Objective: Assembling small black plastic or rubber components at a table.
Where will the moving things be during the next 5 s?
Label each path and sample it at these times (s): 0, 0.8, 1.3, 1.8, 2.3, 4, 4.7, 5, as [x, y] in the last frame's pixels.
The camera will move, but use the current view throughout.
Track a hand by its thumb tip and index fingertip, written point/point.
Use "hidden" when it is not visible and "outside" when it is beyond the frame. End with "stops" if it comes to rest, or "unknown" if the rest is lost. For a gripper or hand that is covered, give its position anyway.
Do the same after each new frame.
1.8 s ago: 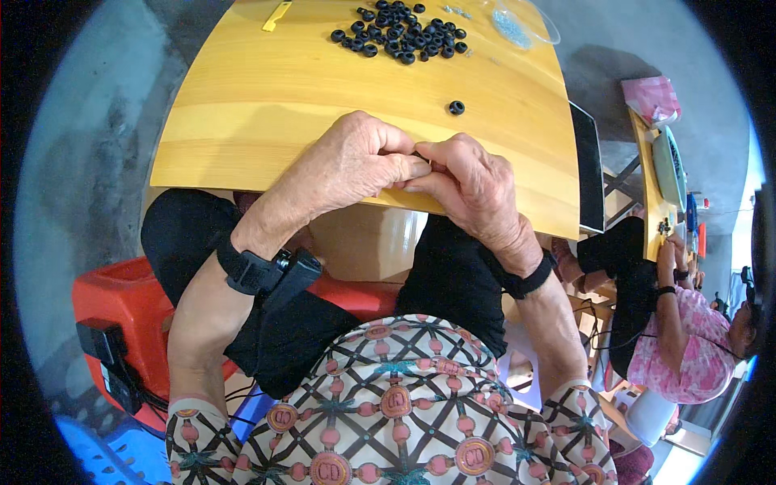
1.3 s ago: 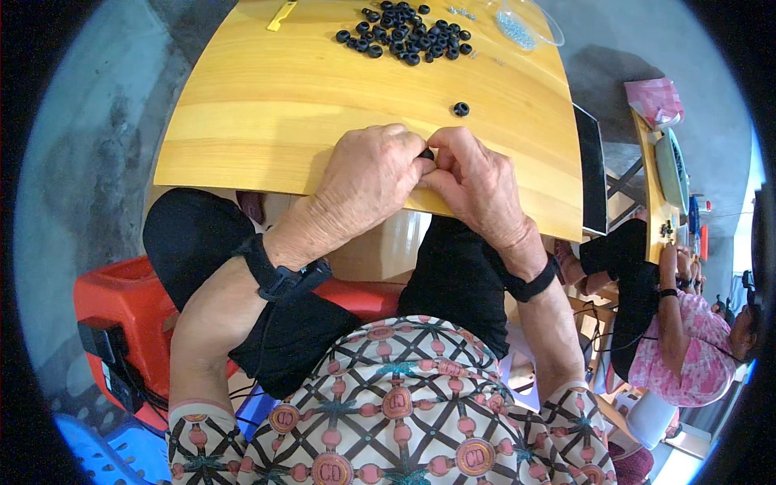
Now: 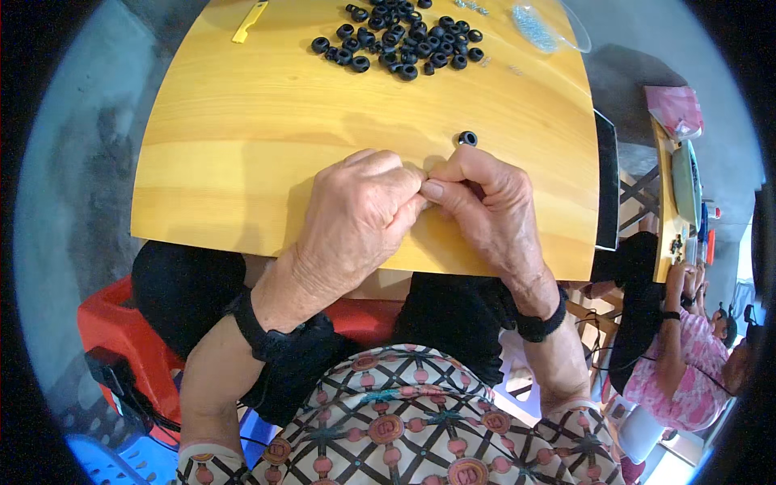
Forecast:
black round plastic cap: hidden [423, 184] [430, 225] [423, 241] [428, 241] [574, 185] hidden hidden
left hand: [414, 197]/[401, 197] [410, 194]/[408, 183] [424, 214]/[418, 224] [419, 227]/[411, 245] [426, 229]/[410, 253] [408, 190]/[412, 199] [346, 111]/[360, 105] [356, 119]/[366, 117]
right hand: [427, 188]/[439, 193] [431, 192]/[437, 193] [425, 236]/[436, 206] [411, 255]/[428, 217] [425, 249]/[435, 221] [557, 203]/[565, 179] [566, 160]/[569, 134] [471, 139]/[464, 117]

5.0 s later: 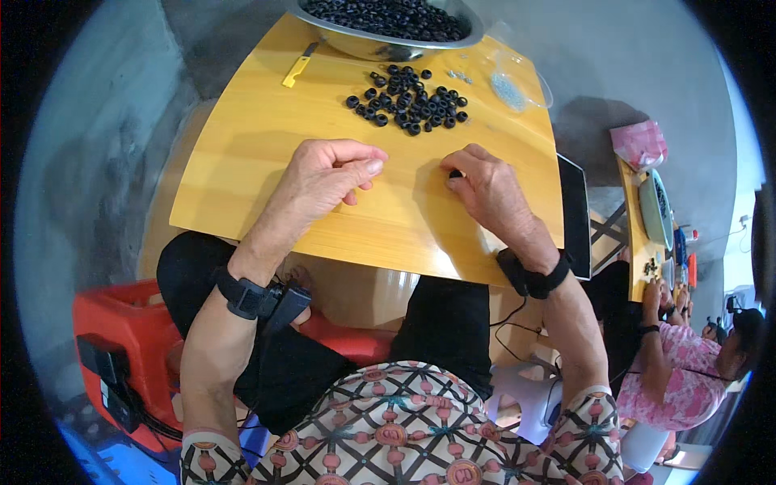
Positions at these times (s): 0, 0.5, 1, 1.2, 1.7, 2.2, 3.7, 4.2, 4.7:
black round plastic cap: [455, 175] [431, 133] [425, 183] [420, 186] [417, 186] [393, 186] [398, 184] [400, 188] [405, 185]
small black plastic insert: hidden hidden [431, 183] [428, 186] [426, 203] [415, 187] [419, 210] [420, 212] [426, 206]
left hand: [377, 161]/[381, 161] [392, 175]/[394, 176] [400, 184]/[399, 183] [398, 188]/[397, 181] [414, 196]/[412, 186] [395, 175]/[403, 174] [386, 175]/[407, 169] [391, 179]/[408, 171] [393, 175]/[408, 168]
right hand: [456, 182]/[451, 165] [437, 140]/[433, 128] [435, 187]/[434, 177] [432, 190]/[429, 173] [434, 210]/[433, 180] [433, 191]/[430, 169] [442, 201]/[425, 192] [442, 202]/[430, 197] [446, 199]/[442, 195]

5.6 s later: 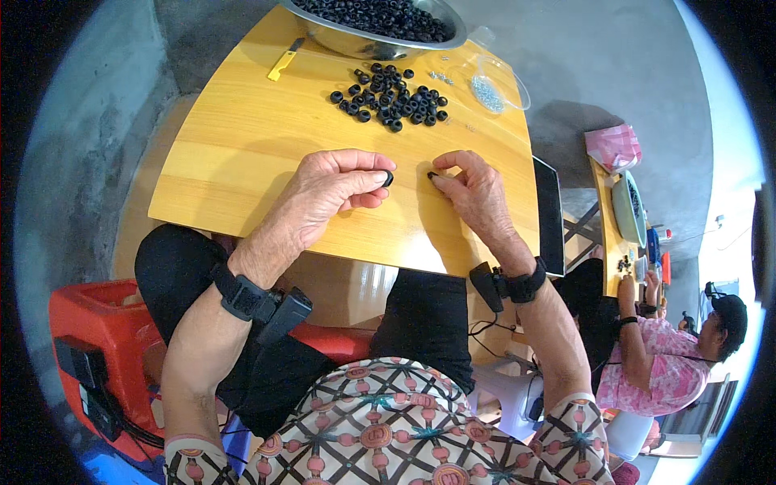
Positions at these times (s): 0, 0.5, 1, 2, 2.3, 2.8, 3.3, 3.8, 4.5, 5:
black round plastic cap: [387, 178] [388, 180] [388, 184] [412, 212] [417, 219] [420, 231] [410, 208] [398, 192] [406, 210] [408, 217]
small black plastic insert: [432, 176] [432, 176] [432, 176] [432, 176] [432, 176] [432, 176] [432, 176] [432, 186] [417, 221] [413, 227]
tiny metal spring: hidden hidden hidden [420, 216] [420, 220] [417, 214] [414, 208] [403, 193] hidden hidden
left hand: [379, 174]/[388, 168] [380, 178]/[389, 172] [380, 181]/[390, 177] [403, 207]/[414, 199] [408, 215]/[419, 207] [406, 222]/[421, 218] [391, 200]/[411, 196] [379, 186]/[400, 183] [393, 202]/[410, 195] [399, 213]/[414, 205]
right hand: [440, 182]/[441, 168] [468, 133]/[463, 121] [457, 134]/[461, 135] [421, 222]/[429, 222] [422, 227]/[431, 221] [422, 231]/[434, 220] [447, 178]/[448, 174] [436, 193]/[437, 192] [421, 221]/[419, 220] [416, 230]/[417, 226]

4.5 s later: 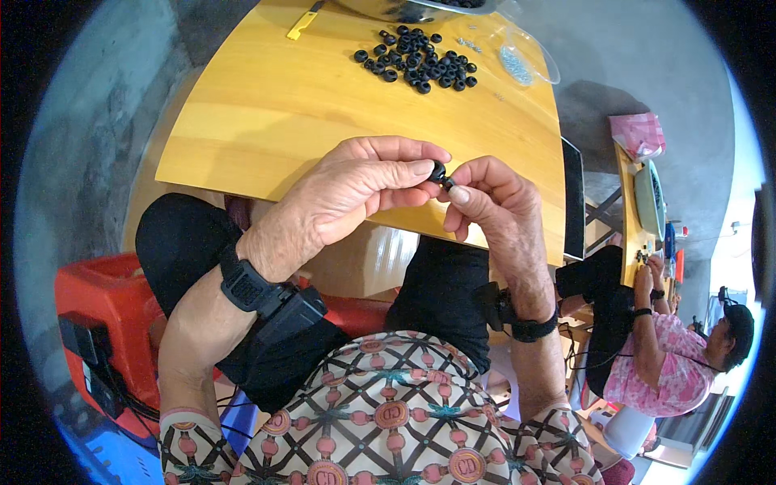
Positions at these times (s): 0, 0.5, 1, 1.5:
black round plastic cap: [436, 172] [438, 180] [451, 190] [465, 210]
small black plastic insert: [449, 184] [444, 191] [456, 200] [467, 218]
left hand: [424, 163]/[440, 158] [430, 175]/[444, 169] [444, 183]/[459, 178] [456, 206]/[471, 199]
right hand: [452, 185]/[450, 184] [446, 195]/[446, 192] [453, 204]/[452, 175] [467, 222]/[470, 207]

